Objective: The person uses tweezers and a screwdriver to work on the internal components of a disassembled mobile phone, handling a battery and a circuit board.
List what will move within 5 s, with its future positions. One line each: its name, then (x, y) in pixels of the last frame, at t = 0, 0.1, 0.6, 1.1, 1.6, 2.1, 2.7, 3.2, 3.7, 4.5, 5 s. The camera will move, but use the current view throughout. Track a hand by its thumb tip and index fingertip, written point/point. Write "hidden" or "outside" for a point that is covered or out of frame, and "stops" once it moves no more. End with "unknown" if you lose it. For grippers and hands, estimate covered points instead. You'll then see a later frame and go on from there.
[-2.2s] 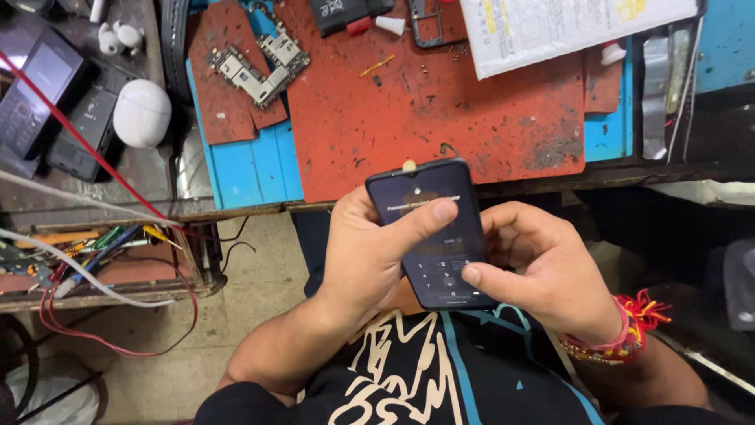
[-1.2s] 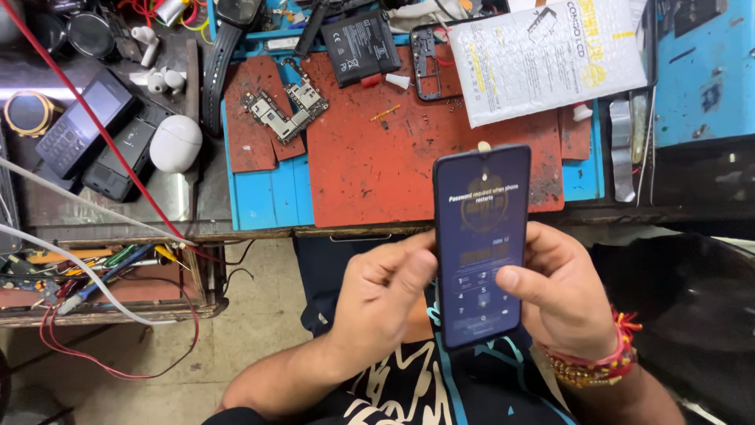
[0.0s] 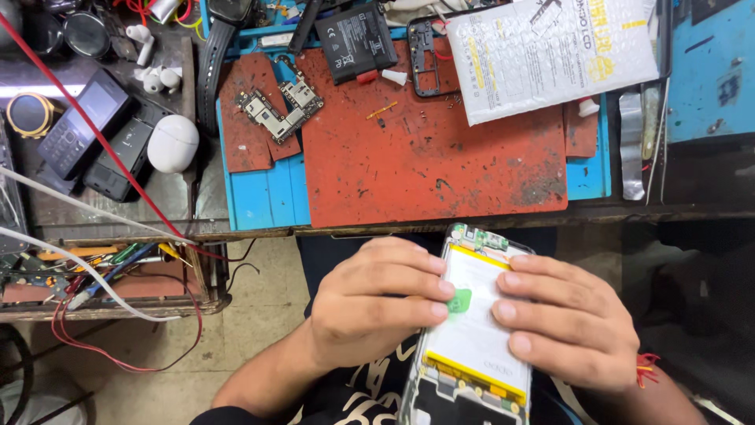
opened Oppo smartphone: (474, 331) (475, 333) (485, 342) (495, 345) (474, 281) (420, 182) (419, 180) (419, 179) (420, 183) stops
white bubble-wrap LCD package: (552, 54) (552, 54) (552, 54) (552, 54) (552, 54) (553, 22) outside outside stops
left hand: (441, 318)/(438, 307) (442, 314)/(433, 307) (439, 333)/(441, 337) (440, 318)/(449, 317) (411, 275)/(417, 270) (412, 224)/(422, 200) (409, 244)/(419, 200) (402, 251)/(420, 201) (403, 265)/(422, 218) (373, 301)/(390, 281) (374, 309)/(369, 298)
right hand: (509, 341)/(519, 329) (513, 350)/(520, 340) (513, 367)/(523, 351) (490, 349)/(518, 305) (525, 183)/(540, 162) (604, 75)/(599, 59) (622, 20)/outside (583, 106)/(575, 89) (544, 128)/(548, 117) (578, 109)/(581, 96) (429, 303)/(422, 293)

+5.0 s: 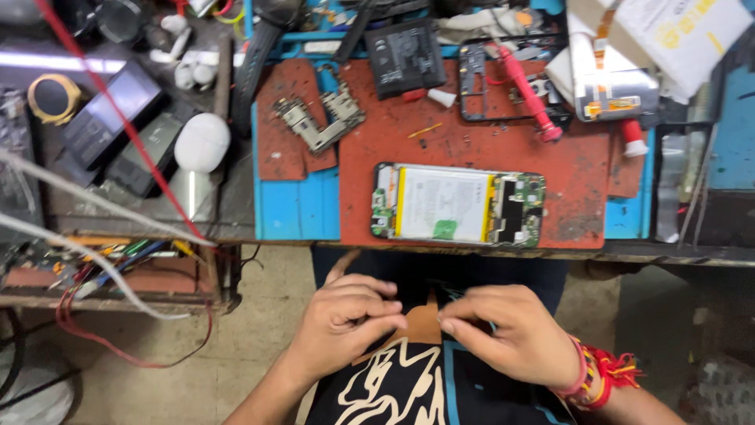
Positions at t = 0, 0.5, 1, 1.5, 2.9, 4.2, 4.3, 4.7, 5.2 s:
opened Oppo smartphone: (458, 205) (458, 205) (458, 205) (458, 205) (458, 205) (458, 205) (458, 205) (458, 205) (461, 221)
white charging cable: (94, 257) (11, 276) (16, 262) outside (93, 295) (184, 328) (141, 344) (125, 317) (88, 300)
left hand: (396, 324)/(393, 312) (220, 311)/(209, 311) (161, 302)/(141, 299) (232, 302)/(226, 284) (203, 350)/(187, 318) (338, 403)/(326, 372) (353, 358)/(356, 334) (361, 328)/(363, 311) (346, 305)/(346, 281)
right hand: (452, 323)/(447, 312) (383, 341)/(367, 325) (272, 337)/(251, 317) (210, 331)/(151, 314) (227, 344)/(207, 334) (423, 323)/(413, 316) (430, 318)/(415, 315) (431, 306)/(423, 286) (473, 259)/(454, 200)

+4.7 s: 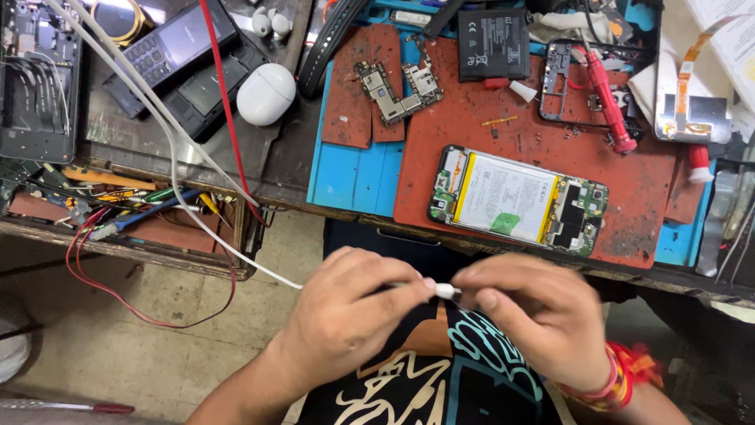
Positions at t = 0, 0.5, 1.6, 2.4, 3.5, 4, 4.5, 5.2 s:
opened Oppo smartphone: (518, 201) (514, 212) (578, 231) (573, 233) (547, 225) (545, 223) (544, 221) (540, 213)
white charging cable: (224, 246) (204, 238) (216, 212) (223, 206) (225, 212) (231, 220) (228, 217) (192, 223)
left hand: (413, 302)/(426, 284) (394, 278)/(405, 252) (417, 270)/(448, 233) (430, 255)/(451, 219) (426, 253)/(445, 218) (425, 245)/(444, 215) (424, 250)/(443, 212) (448, 255)/(451, 210)
right hand: (482, 291)/(472, 270) (516, 252)/(519, 189) (595, 221)/(601, 221) (590, 224)/(595, 226) (577, 220)/(565, 222) (566, 227)/(559, 218) (564, 224)/(554, 214) (566, 228)/(557, 203)

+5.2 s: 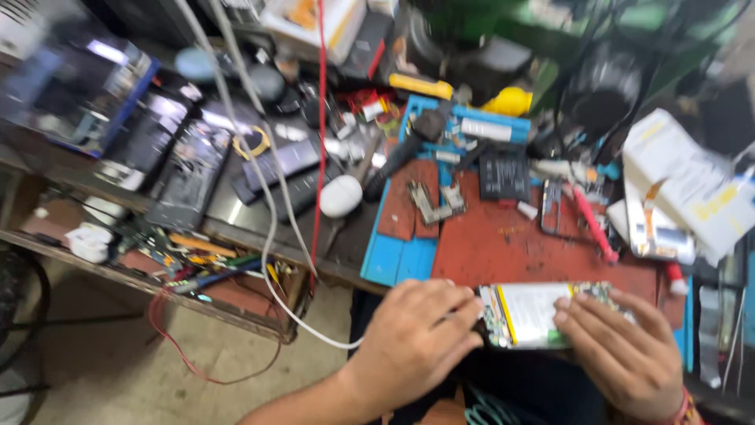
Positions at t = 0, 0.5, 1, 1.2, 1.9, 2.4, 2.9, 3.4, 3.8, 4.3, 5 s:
opened Oppo smartphone: (549, 315) (534, 297) (534, 300) (541, 309) (494, 330) (461, 295) (480, 297) (546, 330) (531, 317) (489, 274) (497, 283)
white charging cable: (277, 295) (265, 293) (268, 301) (265, 307) (269, 284) (347, 225) (334, 264) (304, 226) stops
left hand: (475, 344)/(478, 304) (481, 330)/(492, 314) (485, 335)/(494, 318) (508, 386)/(491, 328) (491, 348)/(501, 314) (475, 301)/(469, 280) (491, 291)/(483, 269) (532, 305)/(542, 301) (523, 297)/(521, 279) (486, 288)/(476, 264) (435, 326)/(458, 295)
right hand: (573, 332)/(563, 310) (555, 308)/(547, 287) (555, 310)/(548, 287) (554, 320)/(554, 298) (527, 340)/(517, 335) (511, 370)/(528, 339) (531, 367)/(539, 351) (581, 380)/(617, 368) (579, 367)/(615, 351) (524, 331)/(560, 282) (544, 332)/(563, 282)

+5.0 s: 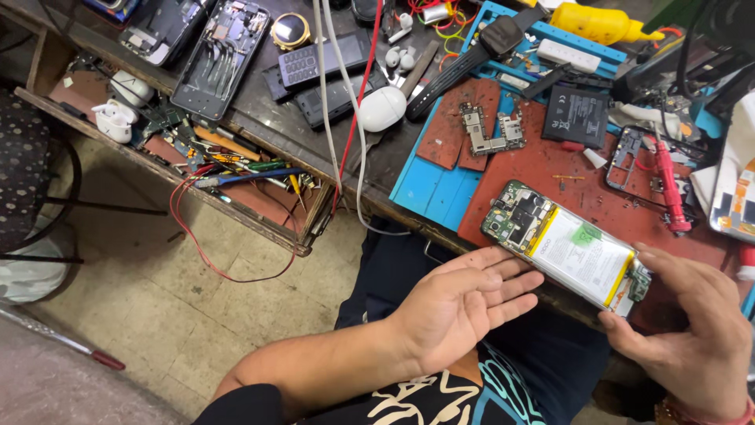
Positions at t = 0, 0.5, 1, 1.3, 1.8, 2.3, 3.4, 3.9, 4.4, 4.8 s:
white bubble-wrap LCD package: (743, 100) (743, 100) (743, 100) (743, 100) outside outside outside stops
left hand: (494, 278)/(523, 251) (501, 281)/(529, 263) (493, 296)/(513, 291) (488, 303)/(498, 299) (493, 313)/(500, 310) (493, 301)/(500, 301) (476, 301)/(483, 299) (471, 303)/(477, 302) (478, 311)/(484, 308) (577, 397)/(594, 383)
right hand: (608, 311)/(649, 260) (610, 315)/(655, 263) (624, 324)/(673, 276) outside outside outside outside outside outside outside

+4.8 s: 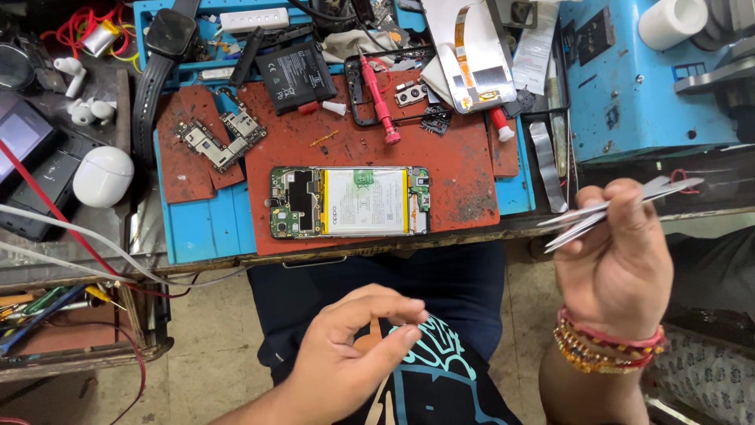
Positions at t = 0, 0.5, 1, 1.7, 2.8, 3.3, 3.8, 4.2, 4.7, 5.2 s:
opened Oppo smartphone: (350, 202) (350, 202) (350, 202) (350, 202) (350, 202) (360, 201) (348, 208) (340, 217) (342, 217) (342, 234)
metal tweezers: (608, 213) (547, 253) (488, 276) (478, 356) (552, 195) (584, 222) (473, 303) (489, 319) (558, 233) (546, 210)
metal tweezers: (619, 204) (554, 249) (490, 267) (491, 353) (525, 173) (542, 186) stops
left hand: (410, 335)/(418, 313) (464, 304)/(460, 283) (402, 316)/(400, 301) (393, 393)/(397, 386) (415, 338)/(419, 312) (393, 241)/(412, 188) (379, 230)/(402, 186) (379, 246)/(409, 205) (382, 234)/(402, 205) (389, 264)/(401, 224)
right hand: (636, 205)/(619, 215) (550, 248)/(546, 250) (534, 258)/(547, 248) (538, 329)/(517, 315) (556, 193)/(557, 176) (547, 216)/(569, 184) (476, 278)/(449, 301) (471, 357)/(461, 345) (515, 259)/(510, 248) (471, 238)/(494, 208)

